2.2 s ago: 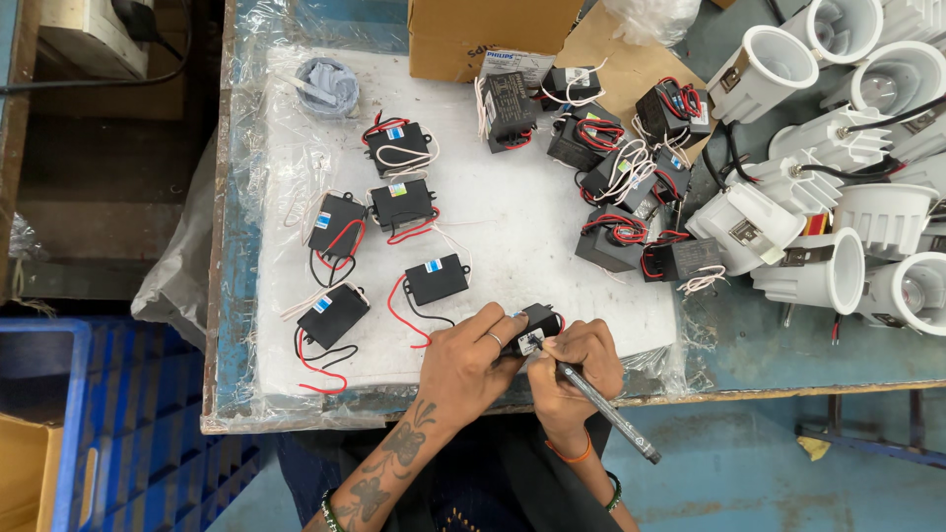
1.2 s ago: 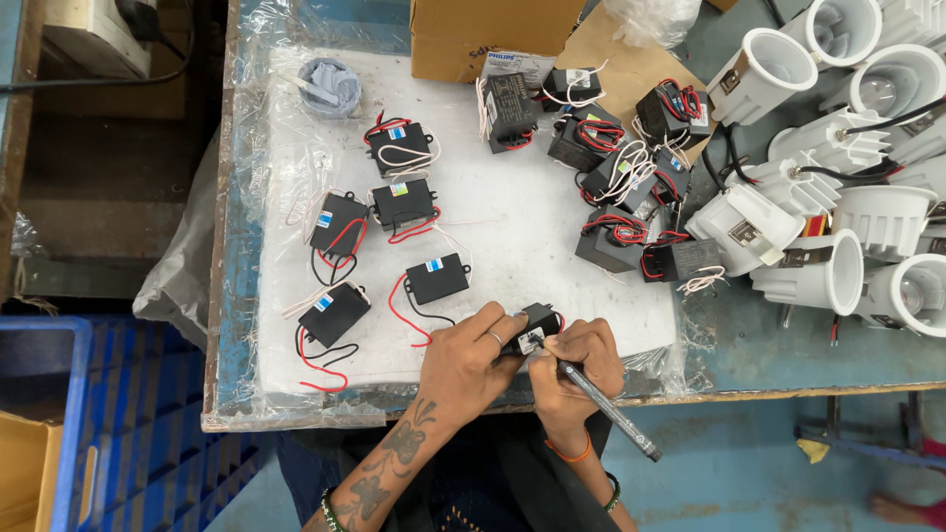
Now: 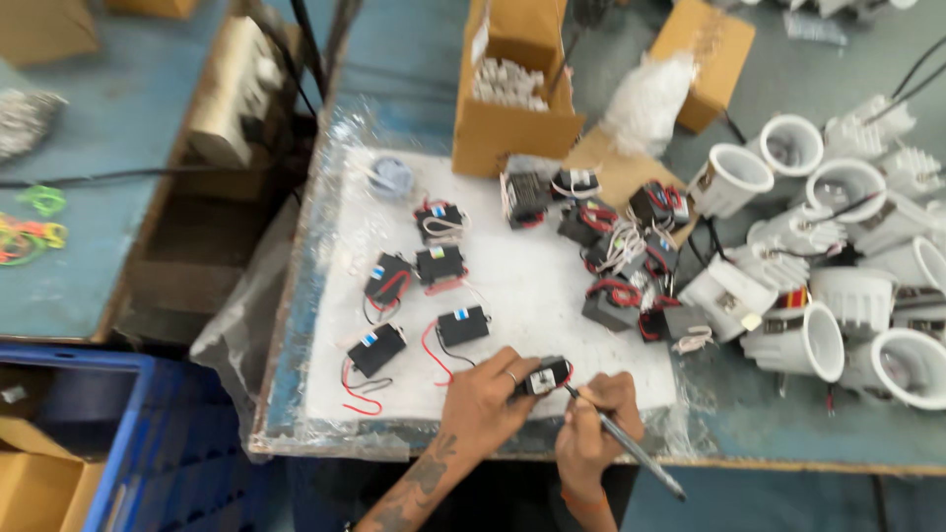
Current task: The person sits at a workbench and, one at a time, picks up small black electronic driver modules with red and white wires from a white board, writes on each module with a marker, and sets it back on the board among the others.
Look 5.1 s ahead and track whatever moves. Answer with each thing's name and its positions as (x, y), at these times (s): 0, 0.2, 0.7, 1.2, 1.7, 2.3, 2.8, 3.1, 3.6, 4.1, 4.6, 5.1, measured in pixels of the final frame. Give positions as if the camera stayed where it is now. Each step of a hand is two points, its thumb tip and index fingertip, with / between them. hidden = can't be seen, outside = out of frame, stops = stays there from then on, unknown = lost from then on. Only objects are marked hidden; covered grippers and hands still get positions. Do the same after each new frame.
black marker pen: (627, 443) (651, 450) (645, 432) (655, 441) (671, 455) (657, 461) (626, 449) (607, 453) (583, 462) (566, 449) (564, 449) (639, 474)
black driver module with wires: (544, 377) (549, 383) (439, 301) stops
black driver module with wires: (610, 306) (610, 306) (610, 306) (610, 306) (607, 311) (556, 336) (558, 358) (554, 374) (533, 388) (530, 381) (532, 381) (538, 387)
left hand: (531, 397)/(540, 363) (533, 402)/(540, 368) (458, 323)/(438, 295) (592, 332)/(580, 292) (634, 335)/(606, 292) (548, 315)/(590, 347) (546, 343)/(564, 369) (537, 382)/(556, 352) (547, 402)/(545, 375) (513, 380)/(534, 366) (527, 375)/(533, 358) (550, 406)/(542, 371)
right hand: (582, 396)/(585, 400) (620, 408)/(621, 409) (620, 402)/(621, 405) (625, 405)/(625, 404) (630, 405)/(632, 408) (634, 391)/(623, 367) (600, 392)/(609, 365) (563, 401)/(587, 370) (550, 405)/(563, 374) (536, 403)/(554, 369) (538, 402)/(554, 369) (611, 413)/(592, 386)

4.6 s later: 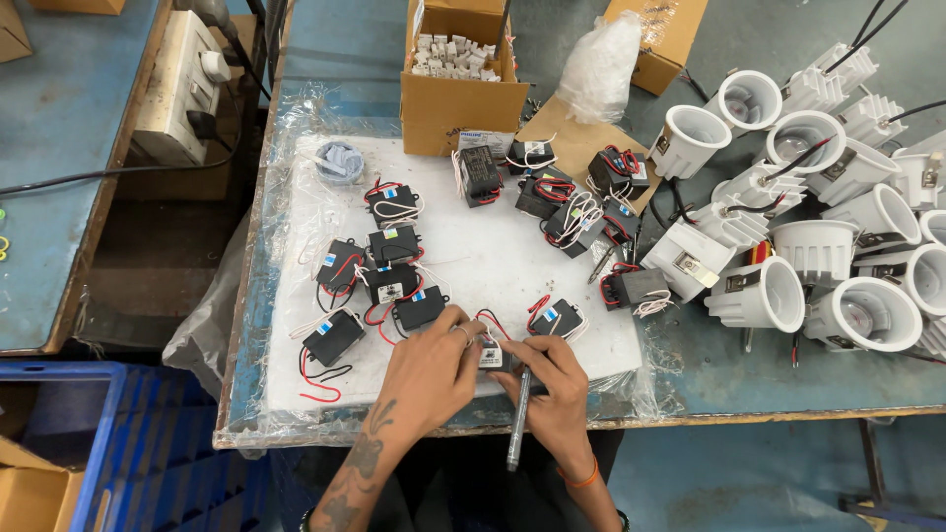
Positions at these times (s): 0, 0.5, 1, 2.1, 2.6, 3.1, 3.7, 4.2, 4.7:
black marker pen: (519, 420) (587, 438) (555, 472) (561, 424) (572, 424) (569, 410) stops
left hand: (477, 350)/(483, 332) (506, 379)/(495, 345) (492, 398)/(491, 349) (491, 389)/(494, 341) (491, 390)/(506, 341) stops
right hand: (493, 376)/(505, 342) (557, 380)/(543, 356) (535, 426)/(505, 393) (526, 384)/(526, 377) (521, 385)/(525, 380) (509, 375)/(518, 375) stops

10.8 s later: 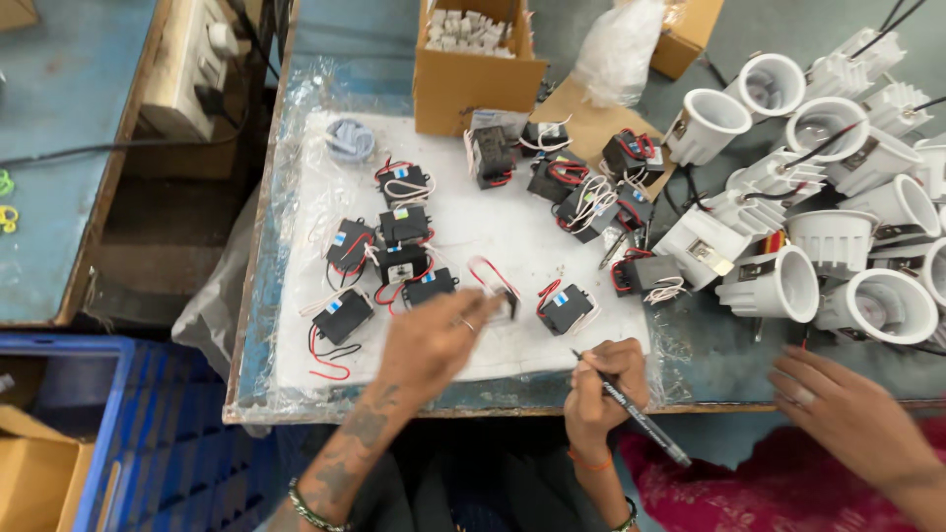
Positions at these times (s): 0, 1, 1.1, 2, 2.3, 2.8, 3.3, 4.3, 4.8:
black marker pen: (633, 409) (647, 415) (648, 413) (631, 404) (630, 402) (632, 403) (630, 403) (585, 392) (584, 386)
black driver module with wires: (498, 303) (450, 239) stops
black driver module with wires: (565, 309) (562, 298) (551, 306) (516, 322) (506, 320) (515, 309) (531, 321) stops
left hand: (474, 324)/(497, 295) (567, 313)/(562, 280) (545, 296)/(554, 283) (536, 307)/(517, 280) (547, 336)/(503, 286) (532, 327)/(517, 285) (515, 349)/(520, 345) (502, 353)/(511, 348) (498, 352)/(508, 350)
right hand: (587, 359)/(594, 366) (603, 366)/(608, 370) (604, 363)/(610, 369) (587, 356)/(594, 356) (587, 354)/(594, 355) (591, 356)/(595, 356) (588, 351)/(593, 354) (535, 344)/(544, 350) (531, 343)/(539, 345)

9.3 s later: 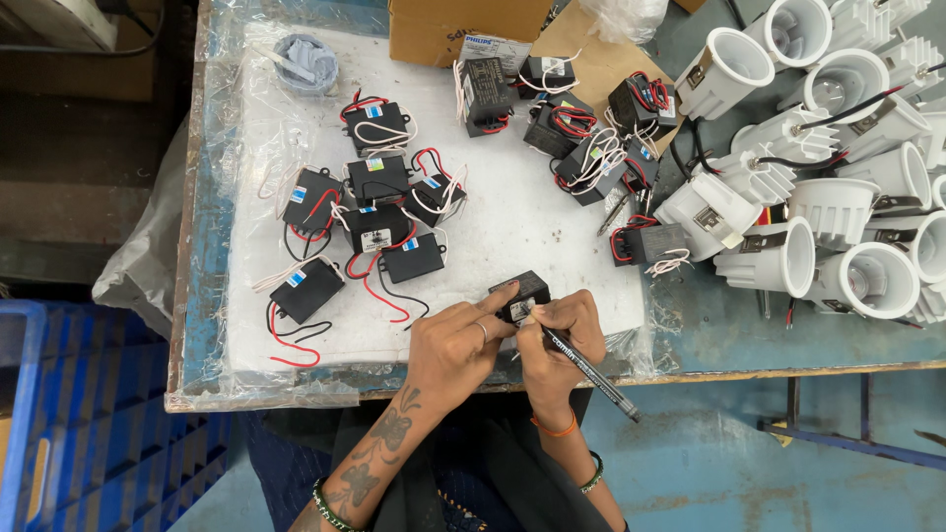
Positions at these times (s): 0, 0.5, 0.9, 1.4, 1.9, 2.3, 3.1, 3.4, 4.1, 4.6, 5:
black marker pen: (588, 371) (590, 371) (602, 378) (666, 397) (666, 388) (666, 394) (667, 382) (674, 387) (673, 387) (672, 387) (657, 392)
black driver module with wires: (520, 297) (520, 297) (522, 294) (513, 282) (450, 180) stops
black driver module with wires: (483, 90) (483, 90) (483, 90) (483, 90) (483, 90) (505, 106) (560, 147) (550, 241) (552, 307) (546, 304) (534, 327)
left hand: (491, 331)/(502, 332) (491, 331)/(502, 332) (495, 328)/(504, 329) (497, 317)/(502, 319) (467, 215)/(482, 189) (558, 129)/(505, 91) (607, 194)/(600, 109) (571, 264)/(570, 221) (581, 317)/(578, 288) (573, 326)/(542, 278) (564, 325)/(528, 326)
right hand: (532, 317)/(542, 321) (531, 317)/(541, 322) (553, 326)/(562, 337) (627, 339)/(630, 342) (625, 336)/(631, 342) (636, 339)/(642, 342) (634, 335)/(638, 338) (640, 335)/(643, 339) (637, 335)/(642, 340) (631, 334)/(638, 336) (624, 319)/(622, 314)

